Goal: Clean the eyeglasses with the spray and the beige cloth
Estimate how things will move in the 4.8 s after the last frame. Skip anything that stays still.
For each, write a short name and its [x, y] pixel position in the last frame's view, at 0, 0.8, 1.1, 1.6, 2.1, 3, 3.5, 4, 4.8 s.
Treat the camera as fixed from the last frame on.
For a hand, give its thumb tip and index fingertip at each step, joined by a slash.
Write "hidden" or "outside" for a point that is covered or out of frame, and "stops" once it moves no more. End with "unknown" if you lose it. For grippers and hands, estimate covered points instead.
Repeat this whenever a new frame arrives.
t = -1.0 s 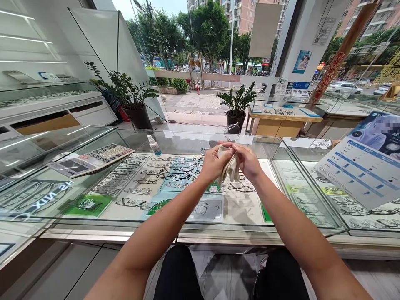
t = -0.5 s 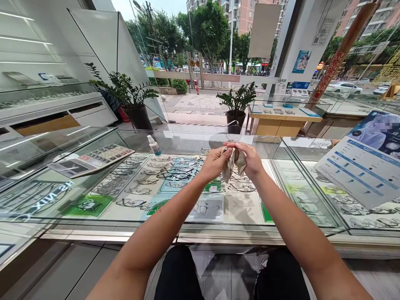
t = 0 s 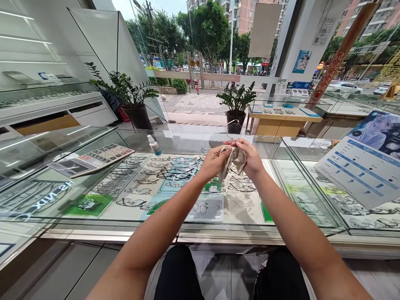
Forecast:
left hand: [236, 148]/[232, 155] [241, 159]/[234, 156] [240, 157]/[239, 154] [235, 148]/[236, 153] [237, 151]/[234, 156] [235, 148]/[235, 151] [241, 158]/[237, 152] [239, 152]/[234, 149] [240, 158]/[235, 159]

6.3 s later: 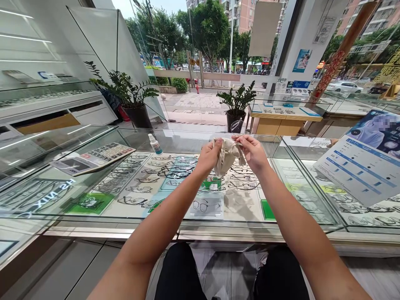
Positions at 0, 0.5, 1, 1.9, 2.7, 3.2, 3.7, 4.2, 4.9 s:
beige cloth: [227, 156] [221, 154] [224, 158] [220, 159] [218, 157] [220, 156] [203, 149] [210, 147] [205, 143]
thin metal-framed eyeglasses: [233, 137] [224, 141] [226, 141] [224, 143] [224, 142] [224, 143] [234, 137] [228, 144] [228, 139]
left hand: [224, 137]/[226, 148] [219, 134]/[224, 145] [230, 143]/[228, 142] [220, 134]/[220, 148] [233, 146]/[224, 144] [222, 135]/[221, 144] [213, 130]/[202, 141] [231, 148]/[221, 129] [225, 143]/[212, 129]
right hand: [239, 138]/[237, 143] [227, 149]/[227, 154] [230, 147]/[232, 152] [225, 152]/[226, 156] [225, 153]/[227, 158] [223, 153]/[225, 158] [238, 138]/[239, 143] [233, 142]/[236, 150] [232, 147]/[242, 133]

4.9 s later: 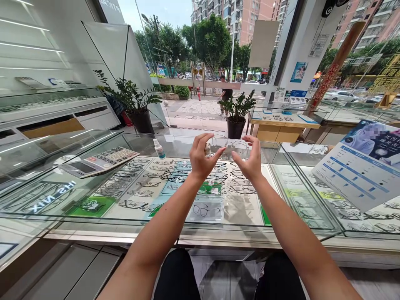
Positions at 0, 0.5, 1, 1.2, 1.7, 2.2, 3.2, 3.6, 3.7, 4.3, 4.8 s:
beige cloth: [208, 148] [206, 147] [204, 147] [203, 136] [204, 104] [198, 103] stops
thin metal-framed eyeglasses: [229, 145] [227, 145] [227, 143] [229, 133] [238, 101] [236, 98] [241, 98] stops
left hand: [227, 148]/[214, 135] [225, 146]/[210, 137] [224, 145]/[209, 137] [226, 137]/[208, 126] [233, 116]/[211, 97] [231, 117]/[215, 95] [237, 117]/[218, 96] [234, 114]/[219, 95] [233, 114]/[220, 95] [232, 115]/[221, 97] [235, 113]/[219, 96]
right hand: [232, 152]/[242, 139] [233, 148]/[242, 140] [233, 149]/[242, 138] [236, 137]/[244, 126] [247, 114]/[258, 97] [247, 115]/[256, 98] [255, 113]/[259, 94] [255, 112]/[259, 96] [255, 111]/[261, 95] [253, 110]/[260, 93] [255, 110]/[254, 95]

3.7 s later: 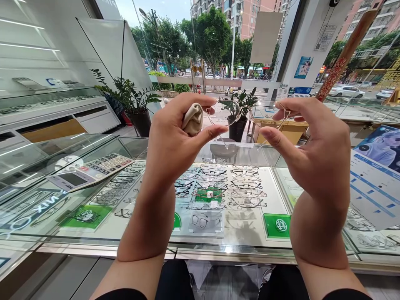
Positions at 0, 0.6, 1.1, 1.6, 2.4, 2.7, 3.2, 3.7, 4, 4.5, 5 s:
left hand: [234, 133]/[218, 106] [233, 133]/[219, 109] [236, 132]/[217, 109] [237, 130]/[218, 108] [237, 139]/[215, 105] [230, 129]/[211, 103] [222, 126]/[211, 102] [227, 125]/[214, 106] [234, 129]/[213, 107] [234, 133]/[214, 102] [234, 133]/[216, 100]
right hand: [263, 130]/[269, 107] [260, 130]/[269, 106] [262, 128]/[260, 105] [257, 129]/[255, 109] [255, 132]/[253, 114] [257, 128]/[255, 111] [258, 128]/[260, 107] [258, 129]/[257, 112] [257, 132]/[254, 115] [254, 132]/[253, 117] [255, 131]/[257, 114]

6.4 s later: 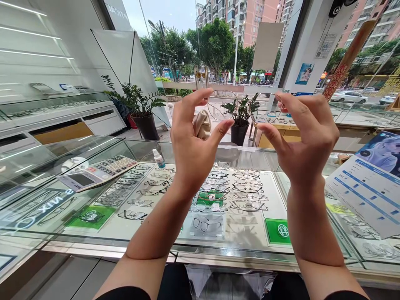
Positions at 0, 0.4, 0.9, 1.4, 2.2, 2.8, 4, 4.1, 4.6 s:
beige cloth: [202, 124] [199, 126] [199, 127] [202, 127] [206, 127] [218, 132] [222, 136] [219, 136] [150, 193]
thin metal-framed eyeglasses: [244, 107] [245, 104] [244, 104] [245, 105] [246, 107] [254, 123] [246, 121] [242, 124] [177, 161]
left hand: [235, 122]/[217, 93] [237, 125]/[209, 88] [229, 125]/[203, 91] [232, 127]/[207, 93] [236, 128]/[217, 95] [252, 145]/[241, 109] [256, 130]/[248, 136] [253, 130]/[245, 136] [180, 165]/[178, 168]
right hand: [259, 130]/[271, 91] [264, 126]/[274, 91] [296, 109]/[279, 97] [291, 106]/[280, 108] [289, 111]/[284, 104] [259, 129]/[258, 134] [246, 128]/[241, 128] [242, 132]/[237, 129] [197, 179]/[191, 172]

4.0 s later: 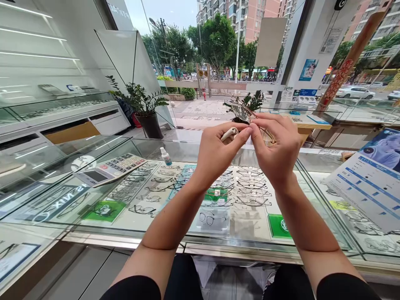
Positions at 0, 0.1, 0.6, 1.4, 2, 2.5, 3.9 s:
beige cloth: [229, 134] [226, 134] [164, 186] [140, 199] [142, 192] [148, 184] [227, 171]
thin metal-framed eyeglasses: [252, 120] [247, 122] [187, 157] [182, 188] [186, 186] hidden hidden
black-framed eyeglasses: hidden hidden hidden hidden hidden [187, 182] [240, 161]
left hand: [262, 128]/[253, 134] [259, 128]/[250, 134] [190, 161]/[187, 164] [177, 197]/[178, 200] [177, 193]/[179, 193] [180, 186]/[181, 189] [244, 161]/[237, 164]
right hand: [251, 127]/[246, 126] [248, 131]/[243, 127] [206, 174]/[200, 168] [237, 169]/[235, 171] [238, 173]/[235, 177] [237, 170]/[229, 169] [244, 163]/[245, 166]

